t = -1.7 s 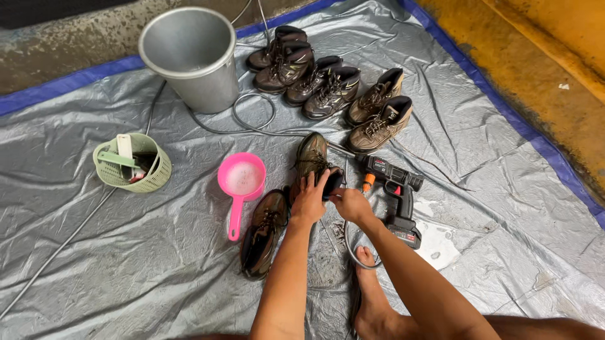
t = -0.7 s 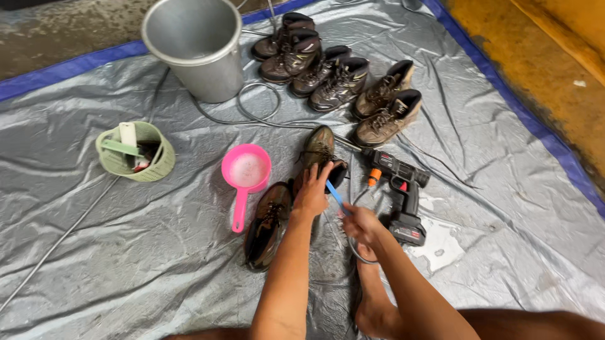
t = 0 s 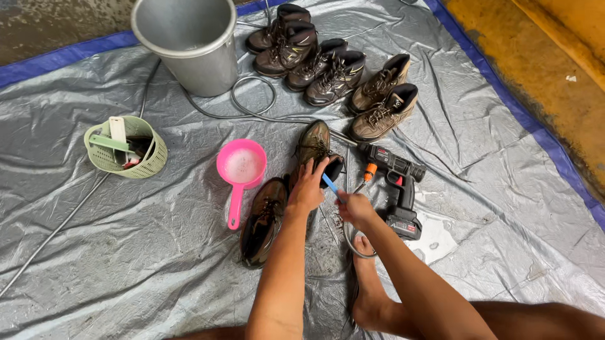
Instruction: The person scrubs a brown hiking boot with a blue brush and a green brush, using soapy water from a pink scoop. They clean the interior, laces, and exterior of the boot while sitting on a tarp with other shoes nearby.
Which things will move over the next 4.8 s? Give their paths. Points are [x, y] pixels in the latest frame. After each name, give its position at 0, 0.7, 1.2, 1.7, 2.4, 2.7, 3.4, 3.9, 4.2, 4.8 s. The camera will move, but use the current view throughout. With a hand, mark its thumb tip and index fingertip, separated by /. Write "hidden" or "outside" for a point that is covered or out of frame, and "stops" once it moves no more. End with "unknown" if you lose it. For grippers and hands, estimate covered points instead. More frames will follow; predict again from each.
blue long-handled brush: [332, 186] [333, 184] [331, 179] [337, 163] [334, 183] [337, 191] [331, 175] [342, 187] [340, 184] [331, 178]
right hand: [340, 190]/[336, 204] [343, 190]/[341, 191] [351, 182]/[355, 186] [350, 162]/[354, 167] [339, 183]/[340, 190] [348, 193]/[346, 197] [344, 181]/[337, 181] [361, 197]/[356, 193] [358, 186]/[355, 190] [346, 175]/[350, 186]

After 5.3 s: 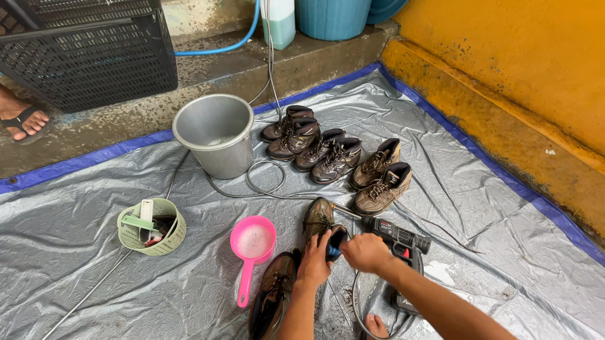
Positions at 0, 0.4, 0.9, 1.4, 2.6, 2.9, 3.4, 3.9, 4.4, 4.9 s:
blue long-handled brush: [336, 249] [337, 245] [335, 255] [338, 261] [342, 268] [338, 249] [337, 235] [341, 248] [336, 265] [328, 264]
left hand: [327, 264]/[328, 230] [327, 264]/[330, 231] [329, 263]/[329, 230] [329, 264]/[327, 230] [328, 264]/[329, 232] [329, 263]/[325, 231] [330, 262]/[325, 232] [329, 262]/[323, 230] [323, 262]/[309, 232] [319, 259]/[306, 232]
right hand: [341, 249]/[352, 255] [348, 250]/[352, 256] [342, 257]/[345, 260] [349, 261]/[339, 273] [355, 276]/[362, 297] [349, 256]/[347, 257] [355, 242]/[357, 244] [361, 257]/[357, 254] [354, 284]/[350, 276] [342, 285]/[341, 278]

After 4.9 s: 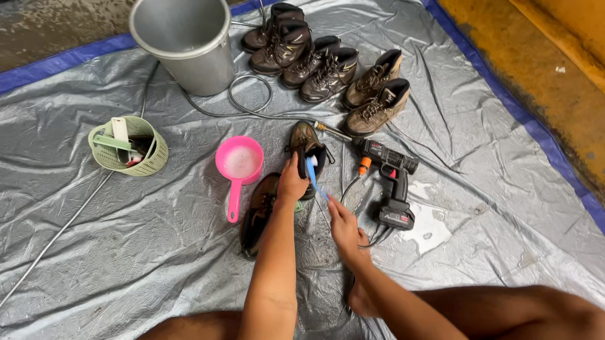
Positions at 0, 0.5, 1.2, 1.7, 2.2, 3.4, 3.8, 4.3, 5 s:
blue long-handled brush: [316, 181] [311, 167] [316, 184] [324, 182] [328, 160] [330, 171] [321, 178] stops
green scrub brush: [298, 206] [298, 206] [298, 206] hidden hidden [288, 179] [296, 152] [280, 148] [250, 154]
left hand: [307, 177]/[294, 151] [314, 180]/[295, 152] [305, 178]/[295, 152] [309, 178]/[295, 153] [312, 179]/[295, 154] [298, 191]/[295, 191] [304, 175]/[306, 171] [269, 152]/[262, 145] [327, 191]/[325, 171]
right hand: [329, 201]/[328, 194] [321, 190]/[320, 181] [326, 211]/[323, 200] [349, 206]/[343, 196] [350, 175]/[355, 178] [328, 196]/[330, 178] [303, 165]/[304, 160] [292, 155]/[289, 153] [252, 165]/[254, 166]

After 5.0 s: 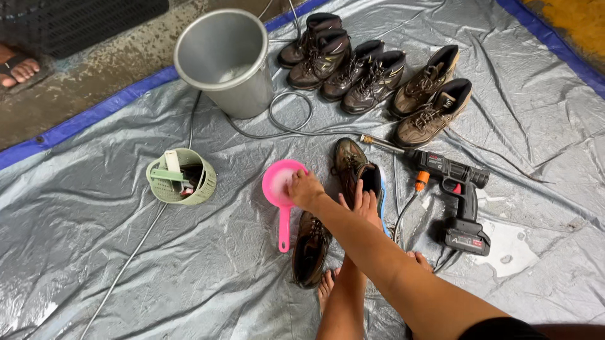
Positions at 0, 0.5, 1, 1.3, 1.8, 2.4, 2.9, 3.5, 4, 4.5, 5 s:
brown hiking boot with olive toe: [355, 173] [355, 174] [340, 171] [354, 185] [355, 177] stops
green scrub brush: [290, 183] [293, 184] [339, 147] [367, 174] [372, 189] [377, 192] [358, 181] [357, 194] [361, 205] [364, 209] [378, 180]
left hand: [376, 217]/[372, 194] [371, 204]/[369, 190] [374, 179]/[369, 177] [346, 161]/[352, 175] [374, 207]/[339, 172] [374, 207]/[344, 170] [365, 210]/[343, 177] [362, 211]/[343, 177] [356, 208]/[343, 179] [360, 209]/[341, 181] [369, 212]/[345, 182]
right hand: [293, 191]/[294, 191] [290, 192]/[296, 186] [352, 159]/[348, 149] [376, 179]/[376, 167] [385, 187]/[385, 183] [382, 203]/[382, 189] [355, 194]/[359, 176] [356, 208]/[358, 189] [356, 216]/[363, 203] [369, 221]/[370, 209] [384, 189]/[382, 181]

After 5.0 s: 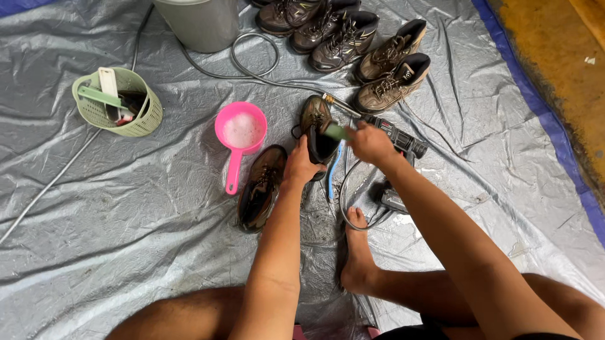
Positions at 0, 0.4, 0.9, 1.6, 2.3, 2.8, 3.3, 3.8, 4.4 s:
green scrub brush: [339, 133] [329, 147] [328, 135] [338, 134] [323, 139] [327, 128] [325, 129] [344, 128] [325, 131]
left hand: [325, 169]/[305, 138] [325, 168]/[306, 138] [325, 167]/[305, 136] [326, 167]/[304, 136] [319, 163]/[309, 127] [324, 164]/[313, 129] [322, 162]/[311, 132] [323, 142]/[317, 119] [315, 125]/[320, 116]
right hand: [342, 147]/[342, 140] [336, 153]/[343, 148] [342, 139]/[344, 138] [344, 150]/[340, 138] [323, 162]/[330, 148] [319, 150]/[329, 137] [316, 148]/[327, 134] [357, 144]/[358, 128] [338, 123]/[340, 124]

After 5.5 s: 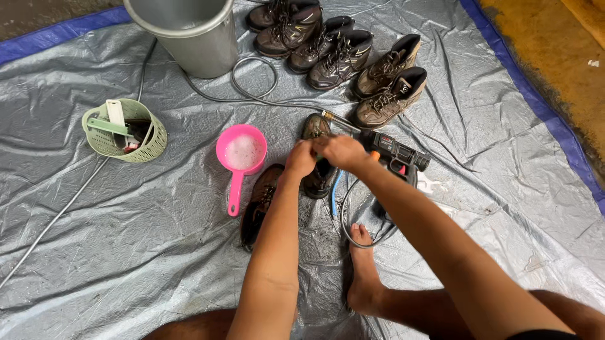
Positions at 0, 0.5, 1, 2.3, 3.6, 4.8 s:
green scrub brush: [320, 153] [323, 151] [320, 153] [322, 158] [345, 149] [246, 152]
left hand: [313, 151]/[321, 148] [306, 147]/[317, 137] [308, 150]/[319, 140] [308, 150]/[318, 140] [320, 157]/[320, 154] [335, 161]/[319, 162]
right hand: [324, 151]/[328, 153] [334, 153]/[338, 152] [325, 150]/[324, 147] [332, 154]/[334, 152] [356, 159]/[355, 158] [247, 159]/[254, 156]

